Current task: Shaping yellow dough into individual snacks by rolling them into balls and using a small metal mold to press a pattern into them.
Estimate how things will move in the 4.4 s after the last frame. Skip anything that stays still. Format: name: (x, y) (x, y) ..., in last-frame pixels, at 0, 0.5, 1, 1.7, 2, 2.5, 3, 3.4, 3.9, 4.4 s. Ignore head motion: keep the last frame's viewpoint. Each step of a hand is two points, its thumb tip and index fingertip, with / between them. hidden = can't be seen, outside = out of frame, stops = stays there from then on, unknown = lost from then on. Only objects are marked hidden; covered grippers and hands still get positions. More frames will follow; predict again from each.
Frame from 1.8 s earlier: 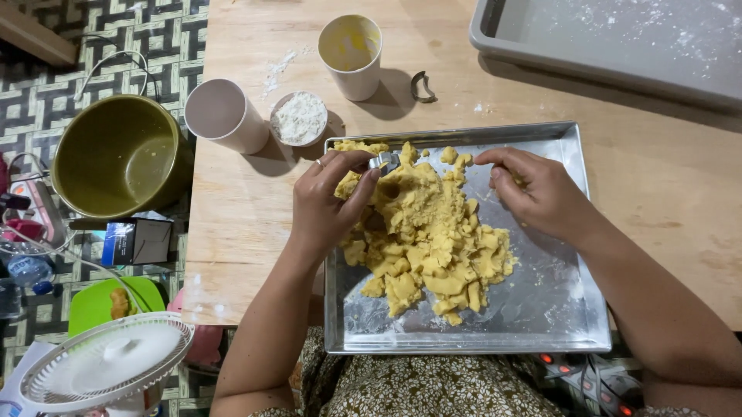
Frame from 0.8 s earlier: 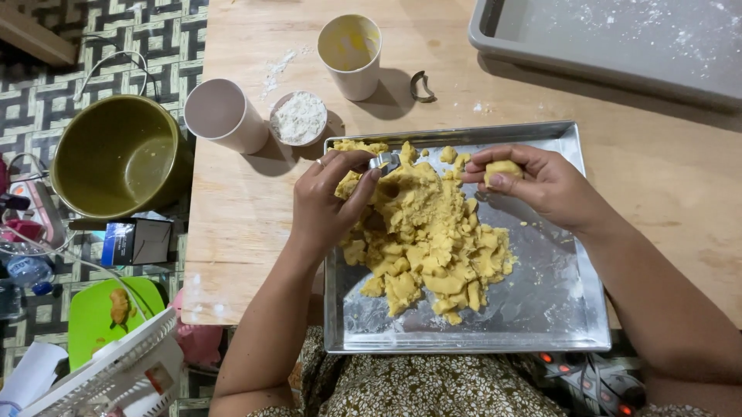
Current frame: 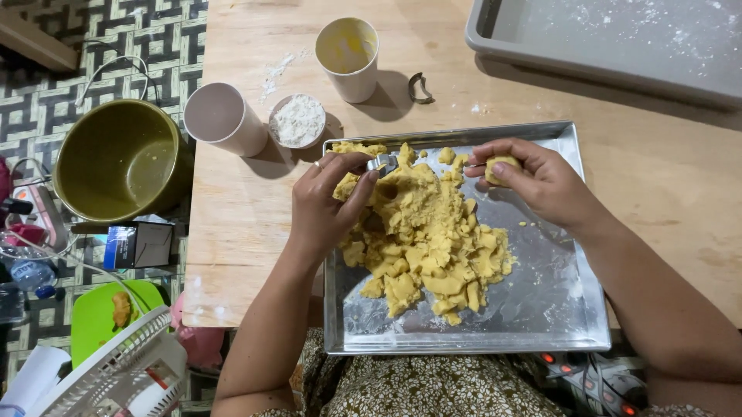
right hand: (494, 168)/(475, 153) (487, 180)/(476, 148) (491, 176)/(472, 148) (495, 171)/(468, 152) (495, 172)/(470, 150) (489, 178)/(473, 148) (486, 195)/(476, 156) (494, 171)/(479, 147) (512, 155)/(484, 140) (506, 158)/(481, 137)

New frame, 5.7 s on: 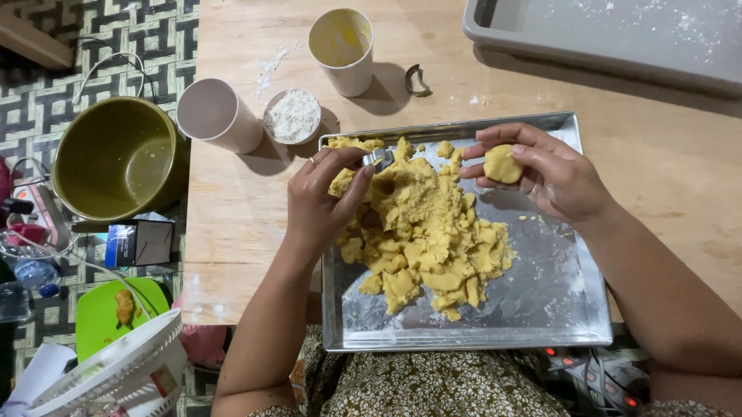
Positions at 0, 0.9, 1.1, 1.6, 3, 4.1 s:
small yellow dough ball: (502, 164) (500, 158) (503, 164) (503, 166) (546, 198) (549, 207)
small shiny metal mold: (377, 159) (377, 159) (378, 159) (378, 159) (352, 222) (349, 224)
left hand: (367, 165)/(366, 155) (368, 166)/(364, 156) (369, 166)/(366, 157) (369, 165)/(366, 156) (342, 230)/(338, 218) (341, 231)/(336, 221)
right hand: (513, 149)/(479, 135) (520, 158)/(517, 170) (516, 152)/(504, 163) (496, 161)/(483, 146) (558, 201)/(535, 174) (527, 213)/(529, 202)

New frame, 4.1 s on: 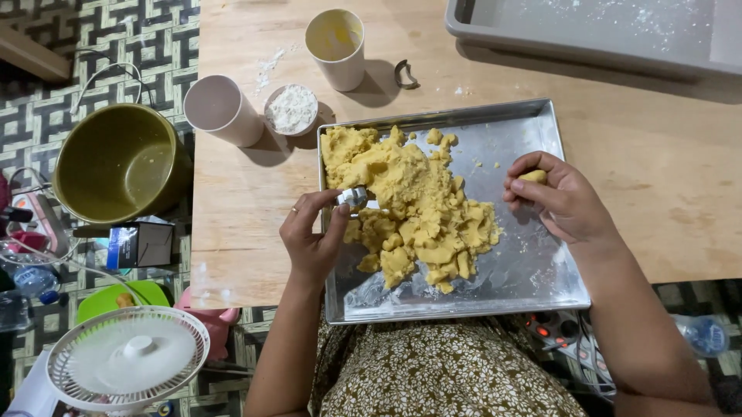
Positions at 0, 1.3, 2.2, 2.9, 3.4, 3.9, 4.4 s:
small yellow dough ball: (532, 178) (525, 182) (510, 179) (514, 181) (514, 197) (516, 187) (509, 181)
right hand: (513, 185)/(514, 175) (505, 200)/(504, 166) (506, 206)/(495, 156) (502, 207)/(496, 161) (509, 186)/(494, 181) (506, 195)/(495, 175) (515, 182)/(496, 155)

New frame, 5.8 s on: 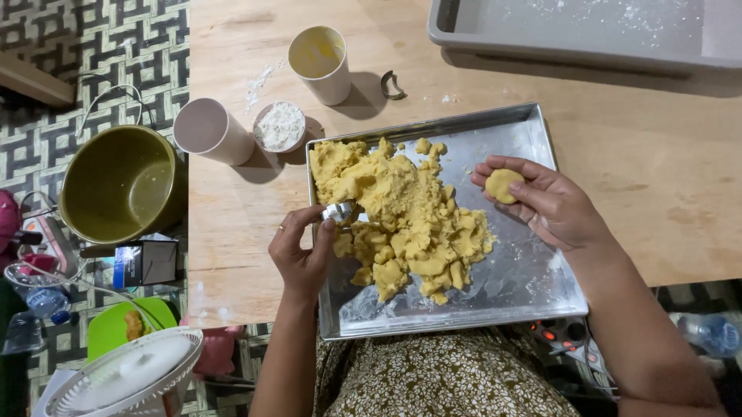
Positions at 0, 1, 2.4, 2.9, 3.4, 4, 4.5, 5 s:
small yellow dough ball: (503, 185) (516, 182) (510, 180) (512, 184) (512, 189) (525, 222) (524, 225) (513, 227)
right hand: (509, 186)/(490, 160) (516, 177)/(502, 155) (526, 179)/(502, 165) (525, 181)/(503, 171) (512, 195)/(499, 177) (515, 239)/(507, 212) (510, 238)/(498, 218) (506, 250)/(491, 210)

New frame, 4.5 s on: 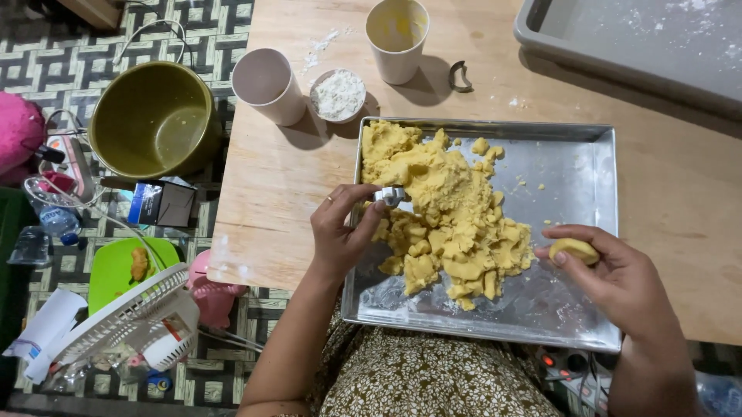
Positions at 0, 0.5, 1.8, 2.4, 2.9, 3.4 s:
small yellow dough ball: (574, 250) (560, 250) (570, 230) (512, 253) (506, 263) (501, 267)
small shiny metal mold: (388, 196) (390, 196) (408, 203) (501, 263) (504, 267) (497, 268)
left hand: (381, 203)/(378, 191) (381, 203)/(378, 190) (397, 212)/(394, 203) (489, 277)/(487, 255) (492, 277)/(494, 245) (488, 287)/(505, 239)
right hand: (555, 260)/(546, 237) (548, 271)/(540, 227) (575, 244)/(558, 204) (533, 276)/(503, 226) (508, 279)/(500, 233) (512, 284)/(499, 239)

